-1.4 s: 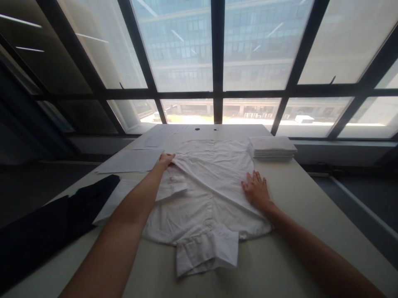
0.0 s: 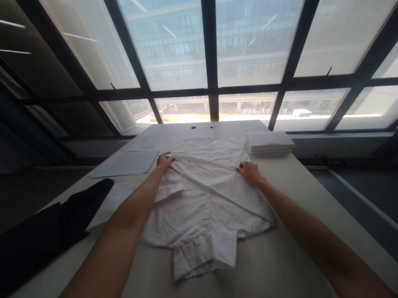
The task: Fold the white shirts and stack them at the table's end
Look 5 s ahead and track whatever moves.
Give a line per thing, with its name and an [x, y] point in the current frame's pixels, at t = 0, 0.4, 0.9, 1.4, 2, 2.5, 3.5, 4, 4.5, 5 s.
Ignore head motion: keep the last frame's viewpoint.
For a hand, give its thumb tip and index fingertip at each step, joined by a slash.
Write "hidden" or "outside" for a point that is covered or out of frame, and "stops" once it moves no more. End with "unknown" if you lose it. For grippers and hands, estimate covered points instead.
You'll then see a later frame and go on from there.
white collared shirt: [207, 187] [208, 187] [209, 187] [211, 187] [213, 192] [214, 204] [215, 203] [214, 204] [211, 208] [213, 205]
left hand: [176, 158]/[171, 152] [198, 162]/[196, 156] [190, 160]/[188, 155] [237, 183]/[238, 173] [237, 194]/[238, 181] [182, 220]/[186, 200] [208, 218]/[216, 208] [169, 217]/[177, 203] [147, 204]/[153, 196] [164, 185]/[163, 191]
right hand: [239, 168]/[240, 168] [220, 183]/[222, 172] [232, 197]/[233, 182] [253, 180]/[255, 171] [240, 188]/[242, 177] [214, 191]/[212, 193] [227, 155]/[229, 151] [242, 156]/[241, 155] [218, 137]/[217, 135] [245, 134]/[245, 130]

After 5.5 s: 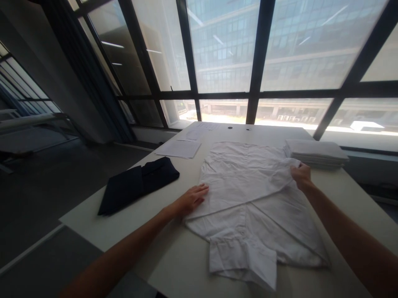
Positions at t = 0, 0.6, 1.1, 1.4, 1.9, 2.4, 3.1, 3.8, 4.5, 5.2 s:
left hand: [203, 197]/[210, 189] [205, 227]/[213, 207] [207, 171]/[207, 170] [205, 171]/[201, 175] [201, 172]/[198, 175] [206, 177]/[208, 172] [212, 186]/[206, 175] [222, 189]/[224, 179] [221, 189]/[224, 179] [212, 208]/[219, 194]
right hand: [290, 167]/[288, 164] [288, 156]/[288, 157] unknown

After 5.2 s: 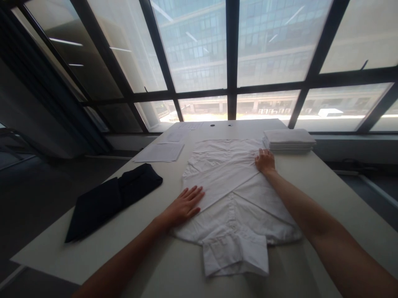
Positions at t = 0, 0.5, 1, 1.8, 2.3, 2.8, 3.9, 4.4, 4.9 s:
white collared shirt: [232, 187] [232, 188] [234, 185] [232, 183] [232, 183] [233, 183] [229, 188] [242, 193] [247, 197]
left hand: [200, 209]/[206, 194] [199, 252]/[216, 224] [217, 239]/[228, 235] [214, 222]/[216, 197] [242, 230]/[248, 208] [226, 230]/[233, 207] [214, 203]/[221, 191] [242, 216]/[243, 200] [207, 186]/[209, 177]
right hand: [258, 155]/[259, 150] [254, 199]/[243, 197] [260, 245]/[255, 245] [258, 218]/[260, 222] [239, 223]/[234, 203] [241, 234]/[236, 209] [240, 225]/[231, 202] [282, 230]/[264, 207] [305, 222]/[282, 208]

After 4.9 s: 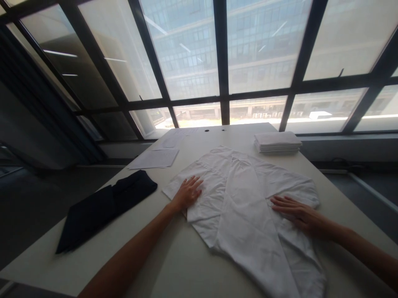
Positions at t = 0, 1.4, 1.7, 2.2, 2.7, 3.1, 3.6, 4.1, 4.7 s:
white collared shirt: [239, 199] [237, 205] [235, 207] [236, 210] [235, 210] [233, 208] [232, 207] stops
left hand: [201, 190]/[203, 181] [192, 189]/[195, 180] [187, 196]/[190, 186] [208, 188]/[210, 179] [215, 191]/[217, 182] [214, 192]/[216, 183] [214, 191]/[217, 183] [211, 194]/[213, 184] [179, 209]/[183, 196]
right hand: [293, 219]/[272, 207] [277, 182]/[278, 175] [275, 180]/[274, 172] [273, 178]/[272, 170] [276, 177]/[274, 169] [279, 179]/[276, 169] [279, 185]/[275, 175] [278, 184]/[275, 175] [279, 191]/[275, 180]

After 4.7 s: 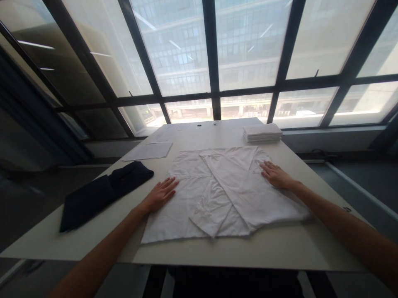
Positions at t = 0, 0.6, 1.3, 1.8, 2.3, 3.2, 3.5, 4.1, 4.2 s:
white collared shirt: [224, 186] [224, 179] [222, 180] [222, 180] [224, 170] stops
left hand: [175, 192]/[178, 182] [173, 187]/[177, 178] [153, 231]/[163, 210] [155, 214]/[161, 211] [166, 174]/[165, 181] [182, 170]/[183, 163] [224, 176]/[227, 168] [227, 180]/[227, 171] [227, 180]/[227, 171]
right hand: [263, 172]/[260, 165] [263, 169]/[259, 159] [295, 211]/[285, 194] [299, 203]/[289, 201] [279, 163]/[279, 166] [258, 166]/[258, 160] [224, 177]/[223, 168] [272, 165]/[274, 160] [274, 165]/[277, 160]

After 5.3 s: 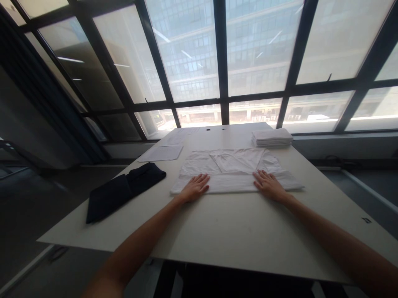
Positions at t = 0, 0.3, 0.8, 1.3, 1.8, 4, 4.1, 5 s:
white collared shirt: [233, 171] [231, 171] [231, 171] [232, 178] [230, 179] [228, 186] [228, 185] [230, 177]
left hand: [208, 187]/[210, 177] [187, 185]/[186, 177] [193, 184]/[193, 176] [189, 196]/[190, 185] [210, 189]/[209, 180] unknown
right hand: [255, 182]/[254, 173] [256, 181]/[255, 173] [263, 177]/[263, 169] [271, 189]/[271, 178] [267, 182]/[263, 173] [258, 154]/[254, 150] [258, 155]/[254, 151] [267, 149]/[264, 150]

